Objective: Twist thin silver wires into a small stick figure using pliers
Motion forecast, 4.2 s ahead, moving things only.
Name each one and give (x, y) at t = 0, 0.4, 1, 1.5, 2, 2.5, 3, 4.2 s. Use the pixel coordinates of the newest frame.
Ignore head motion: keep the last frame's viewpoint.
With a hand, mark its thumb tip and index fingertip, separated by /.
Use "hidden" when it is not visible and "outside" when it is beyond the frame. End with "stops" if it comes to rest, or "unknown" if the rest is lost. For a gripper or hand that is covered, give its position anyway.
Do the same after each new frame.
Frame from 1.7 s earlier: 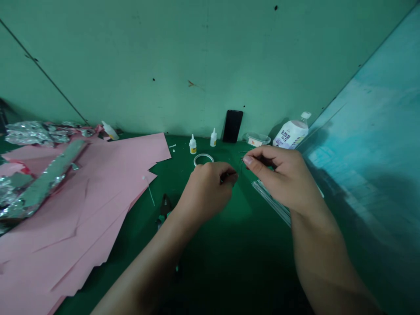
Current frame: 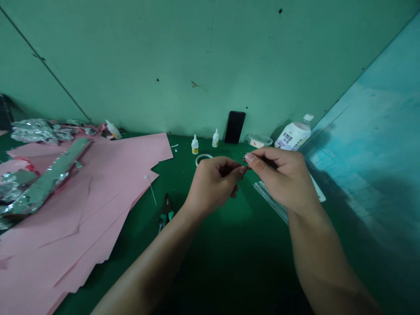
twisted silver wire figure: (247, 163) (246, 164) (242, 169) (237, 169) (241, 167) (240, 167) (242, 170) (249, 138)
left hand: (247, 168)/(242, 177) (253, 171)/(243, 165) (241, 173)/(243, 162) (227, 167)/(237, 166) (230, 166)/(238, 168) (232, 166)/(237, 168) (236, 172)/(239, 172) (226, 150)/(224, 153)
right hand: (248, 156)/(244, 164) (246, 158)/(244, 166) (240, 164)/(242, 176) (235, 168)/(243, 180) (245, 168)/(238, 174) (242, 168)/(235, 170) (241, 167)/(241, 178) (237, 159)/(239, 148)

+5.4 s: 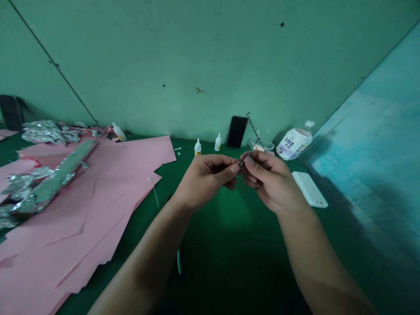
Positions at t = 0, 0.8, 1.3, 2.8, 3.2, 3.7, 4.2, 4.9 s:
twisted silver wire figure: (255, 144) (260, 146) (264, 143) (266, 146) (264, 145) (265, 144) (267, 142) (263, 146)
left hand: (242, 167)/(247, 167) (245, 167)/(245, 171) (244, 171)/(247, 168) (245, 167)/(241, 172) (239, 168)/(236, 173) (240, 170)/(237, 178) (243, 168)/(249, 168) (240, 162)/(249, 163)
right hand: (244, 158)/(241, 160) (246, 157)/(245, 162) (247, 158)/(246, 160) (250, 156)/(247, 160) (248, 156)/(246, 159) (246, 156)/(244, 159) (250, 153)/(250, 161) (245, 160)/(242, 158)

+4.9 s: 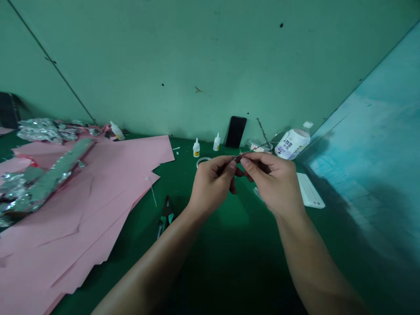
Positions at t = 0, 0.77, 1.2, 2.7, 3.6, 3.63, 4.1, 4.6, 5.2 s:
twisted silver wire figure: (261, 146) (263, 150) (257, 163) (257, 164) (256, 162) (256, 164) (253, 167) (249, 170) (251, 164)
left hand: (237, 162)/(246, 163) (239, 160)/(242, 174) (234, 156)/(232, 171) (238, 166)/(230, 173) (232, 163)/(231, 168) (231, 162)/(231, 167) (226, 162)/(230, 164) (222, 165)/(224, 176) (220, 169)/(223, 178)
right hand: (243, 160)/(240, 158) (236, 164)/(238, 158) (233, 165)/(234, 160) (238, 164)/(231, 163) (233, 164)/(228, 163) (233, 165)/(227, 161) (230, 165)/(229, 161) (228, 169)/(226, 164) (225, 171)/(221, 171)

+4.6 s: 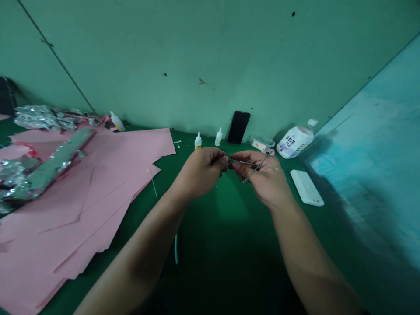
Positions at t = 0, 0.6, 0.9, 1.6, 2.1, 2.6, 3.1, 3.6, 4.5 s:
twisted silver wire figure: (253, 164) (256, 159) (255, 149) (266, 148) (259, 152) (260, 154) (263, 154) (269, 149) (274, 146)
left hand: (225, 159)/(227, 170) (223, 163)/(226, 172) (228, 152)/(228, 169) (227, 156)/(235, 157) (224, 157)/(240, 150) (231, 159)/(232, 161) (233, 163)/(233, 163) (237, 164)/(240, 162) (239, 157)/(243, 151)
right hand: (231, 163)/(230, 158) (228, 165)/(224, 164) (235, 157)/(232, 159) (242, 157)/(239, 155) (241, 160)/(239, 160) (240, 162)/(239, 162) (243, 165)/(246, 169) (245, 164)/(247, 167) (246, 161)/(243, 163)

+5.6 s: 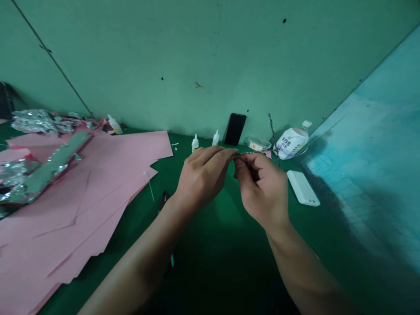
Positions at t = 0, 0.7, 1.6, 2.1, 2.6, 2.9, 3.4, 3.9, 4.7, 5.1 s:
twisted silver wire figure: (266, 150) (263, 151) (265, 178) (267, 187) (251, 201) (252, 212) (260, 217) (262, 235) (253, 256) (263, 246)
green and black pliers: (165, 207) (165, 207) (164, 225) outside outside outside hidden hidden hidden hidden
left hand: (230, 158)/(237, 153) (224, 155)/(237, 154) (175, 243)/(162, 228) outside/(166, 298) outside/(176, 289) outside/(148, 277) unknown
right hand: (237, 163)/(234, 163) (236, 163)/(233, 165) (239, 180)/(232, 192) (236, 197)/(238, 227) (216, 213)/(229, 242) (215, 226)/(229, 256) (216, 233)/(226, 276) (220, 251)/(220, 283) (214, 259)/(221, 296) (225, 247)/(224, 279)

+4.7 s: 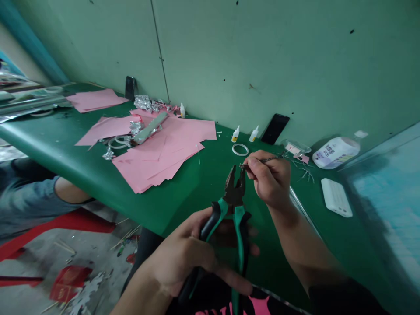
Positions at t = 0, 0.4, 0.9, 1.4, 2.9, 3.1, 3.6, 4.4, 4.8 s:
twisted silver wire figure: (270, 158) (277, 155) (277, 155) (272, 160) (264, 157) (263, 156) (263, 156) (260, 159) (260, 158)
green and black pliers: (230, 210) (218, 209) (233, 212) (229, 211) (225, 213) (224, 214) (222, 217) stops
left hand: (217, 273)/(245, 219) (205, 269)/(234, 217) (217, 279)/(248, 227) (210, 278)/(245, 222) (205, 270)/(235, 231) (204, 268)/(234, 238) (199, 274)/(237, 241) (192, 282)/(232, 226) (195, 283)/(235, 226)
right hand: (251, 157)/(249, 176) (257, 156)/(252, 170) (254, 159)/(249, 171) (251, 162)/(244, 174) (244, 163)/(245, 180) (242, 165)/(248, 184) (242, 168)/(248, 181) (240, 170)/(238, 178) (240, 170)/(236, 177)

